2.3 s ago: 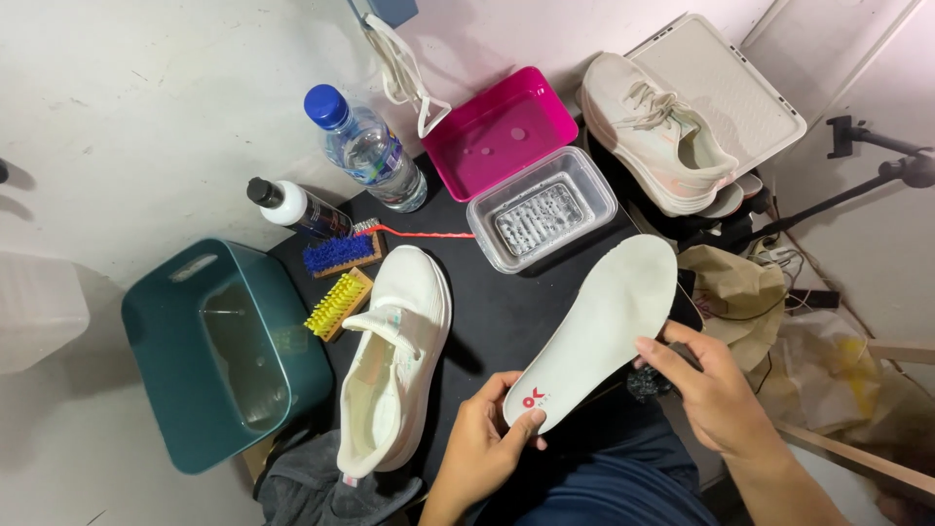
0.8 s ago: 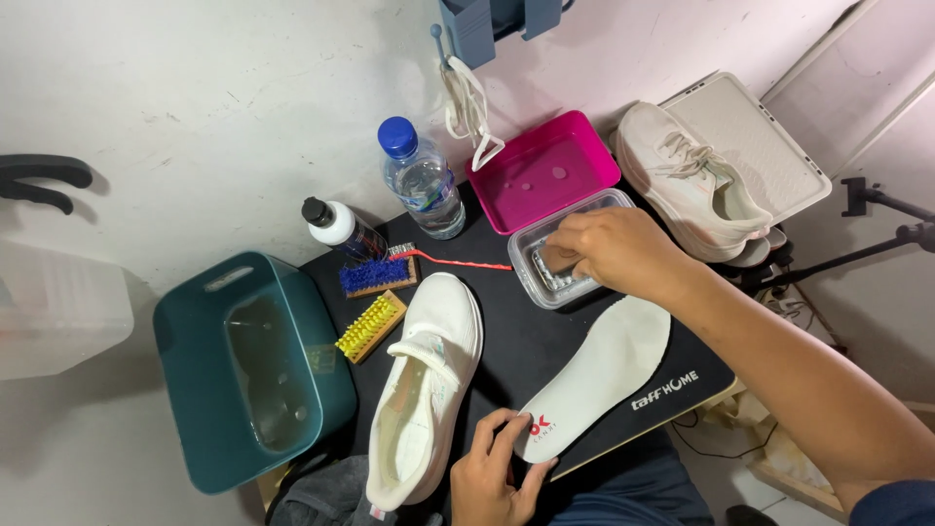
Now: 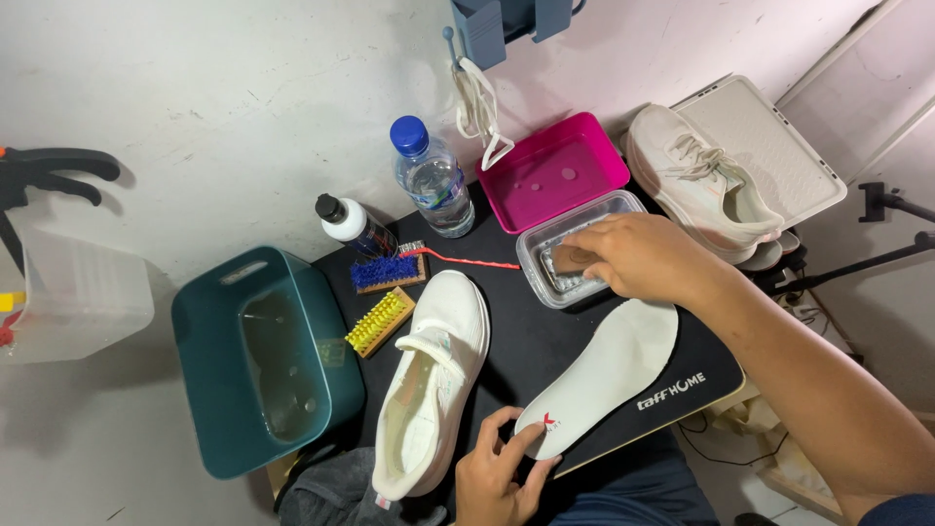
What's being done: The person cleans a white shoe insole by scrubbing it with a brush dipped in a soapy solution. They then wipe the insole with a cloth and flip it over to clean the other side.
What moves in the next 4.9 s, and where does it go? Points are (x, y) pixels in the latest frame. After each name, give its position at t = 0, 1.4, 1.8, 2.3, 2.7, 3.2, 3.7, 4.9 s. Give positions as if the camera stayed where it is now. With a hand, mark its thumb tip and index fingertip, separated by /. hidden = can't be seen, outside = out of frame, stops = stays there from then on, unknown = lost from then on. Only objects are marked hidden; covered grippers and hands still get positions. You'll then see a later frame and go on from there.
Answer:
white shoe insole: (602, 374) (603, 378) (606, 380) (604, 381) (597, 390) stops
wooden brush with black bristles: (574, 259) (608, 236) (606, 238) stops
left hand: (554, 451)/(542, 428) (555, 458)/(533, 456) (572, 453)/(534, 407) (572, 461)/(541, 404) (567, 470)/(534, 417) (566, 468)/(530, 416) (571, 458)/(533, 411) (568, 456)/(536, 412)
right hand: (592, 274)/(566, 237) (616, 257)/(630, 222) (620, 260)/(626, 226) (622, 262)/(623, 224) (627, 260)/(615, 225) (615, 267)/(606, 229) (621, 262)/(608, 229) (634, 265)/(617, 225)

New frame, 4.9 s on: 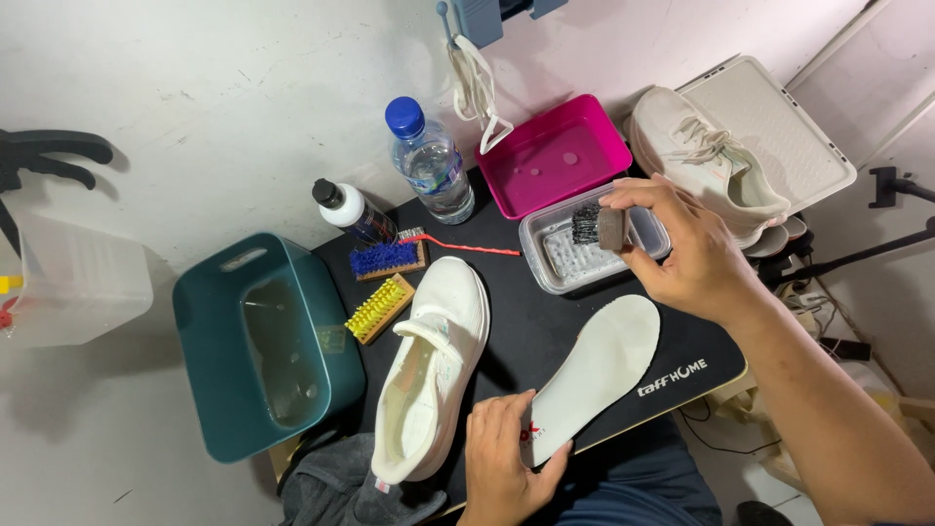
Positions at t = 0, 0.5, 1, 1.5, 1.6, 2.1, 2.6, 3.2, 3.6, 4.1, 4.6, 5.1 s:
wooden brush with black bristles: (602, 226) (619, 218) (615, 219) (629, 216) (625, 215) (660, 240) (684, 330) (635, 338) hidden hidden hidden hidden
right hand: (633, 247)/(616, 205) (622, 244)/(635, 198) (620, 246)/(641, 199) (630, 245)/(652, 197) (626, 247)/(654, 195) (664, 270)/(699, 221) (727, 328)/(679, 279) (621, 341)/(626, 319) (621, 344)/(628, 333) (564, 426)/(577, 408) (563, 406)/(565, 387) (602, 310)/(619, 308)

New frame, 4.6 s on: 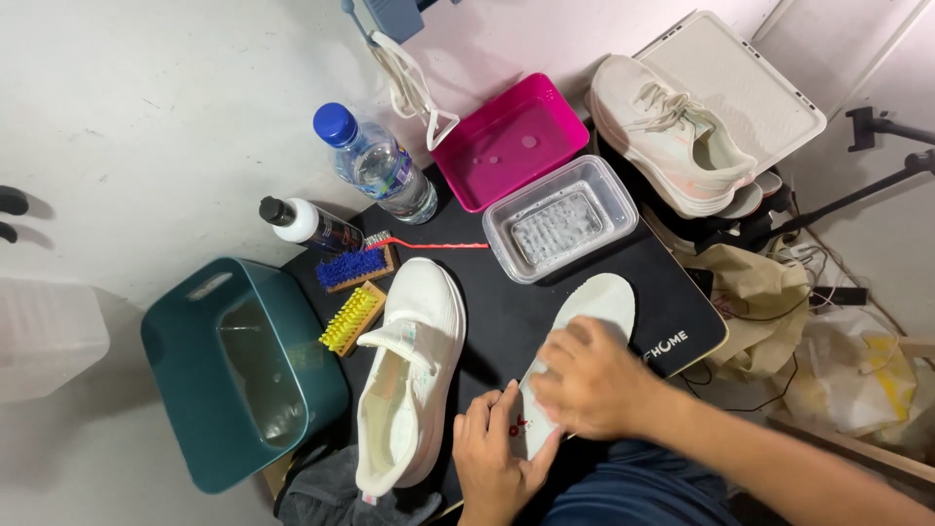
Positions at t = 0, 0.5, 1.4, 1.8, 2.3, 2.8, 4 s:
white shoe insole: (570, 351) (566, 366) (561, 373) (562, 375) (557, 376) (565, 380) (570, 395)
left hand: (562, 426)/(513, 384) (561, 428)/(518, 400) (518, 430)/(506, 428) (519, 435)/(506, 428) (519, 433)/(506, 427) (520, 442)/(514, 436) (499, 468)/(506, 464)
right hand: (539, 399)/(539, 380) (569, 297)/(585, 293) (574, 287)/(587, 290) (583, 281)/(600, 282) (563, 296)/(577, 297) (586, 284)/(603, 285) (629, 333)/(628, 313)

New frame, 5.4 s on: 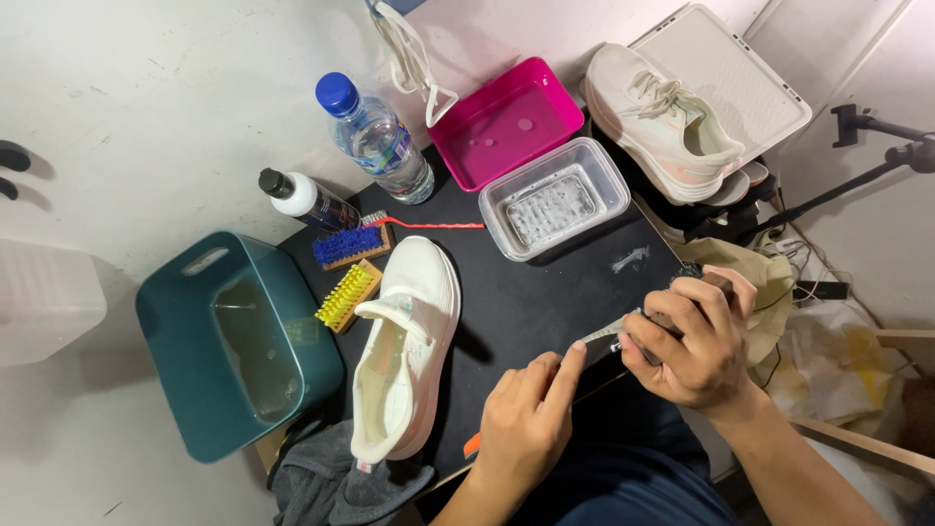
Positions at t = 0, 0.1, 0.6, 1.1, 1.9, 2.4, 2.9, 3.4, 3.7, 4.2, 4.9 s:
white shoe insole: (587, 342) (574, 334) (556, 360) (547, 374) (545, 371) (555, 359) (541, 378) (551, 371) (541, 377) (538, 379) (534, 372)
wooden brush with black bristles: (669, 310) (664, 312) (637, 309) hidden hidden hidden hidden hidden hidden hidden hidden
left hand: (548, 372)/(576, 343) (528, 365)/(557, 337) (550, 390)/(526, 350) (523, 442)/(498, 400) (525, 440)/(497, 396) (522, 435)/(497, 392) (525, 440)/(496, 394) (525, 444)/(491, 397) (520, 437)/(487, 398) (520, 434)/(485, 394) (503, 414)/(474, 374)
right hand: (625, 328)/(633, 322) (621, 317)/(632, 315) (607, 298)/(625, 294) (552, 292)/(564, 290) (555, 344)/(572, 342) (503, 421)/(520, 410) (531, 344)/(543, 338) (573, 280)/(589, 281) (521, 387)/(527, 375) (551, 319)/(565, 318) (529, 377)/(549, 364)

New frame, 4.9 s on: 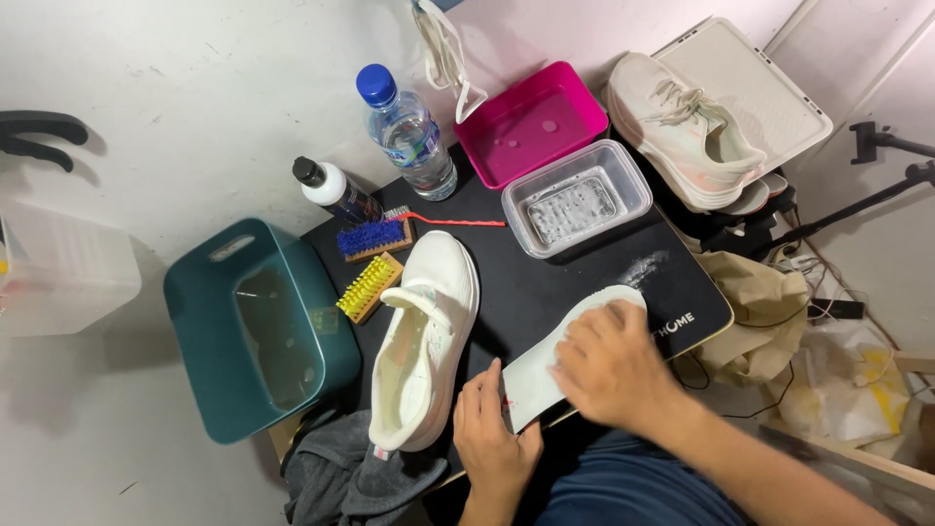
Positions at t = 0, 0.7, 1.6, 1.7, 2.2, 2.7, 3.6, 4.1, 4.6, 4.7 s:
white shoe insole: (555, 362) (567, 358) (568, 341) (569, 341) (569, 342) (570, 339) (572, 337) (566, 344) (570, 344) (558, 352)
wooden brush with black bristles: hidden hidden (641, 289) (639, 292) (630, 304) (621, 315) (614, 320) hidden hidden hidden
left hand: (523, 403)/(496, 363) (557, 410)/(506, 359) (561, 402)/(517, 364) (561, 402)/(517, 364) (562, 399)/(520, 364) (563, 398)/(523, 364) (562, 401)/(525, 365) (556, 402)/(515, 355) stops
right hand: (551, 366)/(572, 354) (587, 315)/(605, 309) (581, 330)/(600, 324) (602, 288)/(620, 293) (593, 297)/(612, 290) (570, 370)/(586, 363) (564, 378)/(581, 366) (577, 302)/(590, 294) (588, 257)/(610, 254) (544, 304)/(566, 300)

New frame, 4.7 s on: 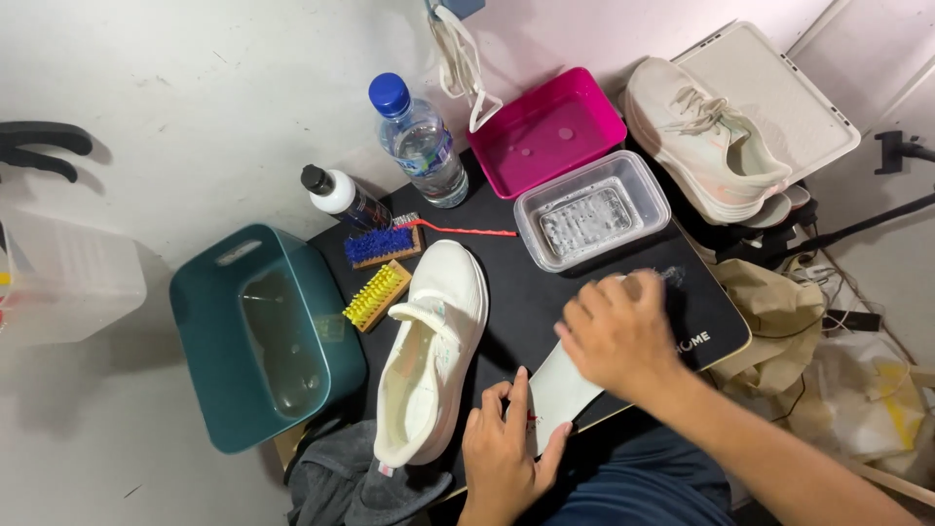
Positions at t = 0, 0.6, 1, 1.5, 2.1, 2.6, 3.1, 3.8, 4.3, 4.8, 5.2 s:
white shoe insole: (570, 373) (582, 360) (581, 359) (579, 368) (590, 357) (587, 356) (578, 363) stops
wooden brush with black bristles: hidden (624, 352) hidden hidden hidden (580, 366) hidden hidden (588, 367) (639, 346) hidden
right hand: (556, 322)/(579, 319) (583, 395)/(598, 384) (593, 371)/(607, 367) (592, 304)/(610, 300) (528, 382)/(550, 378) (536, 426)/(562, 416) (576, 407)/(590, 391) (527, 397)/(544, 382) (542, 427)/(561, 414) (584, 383)/(603, 377) (548, 399)/(566, 396)

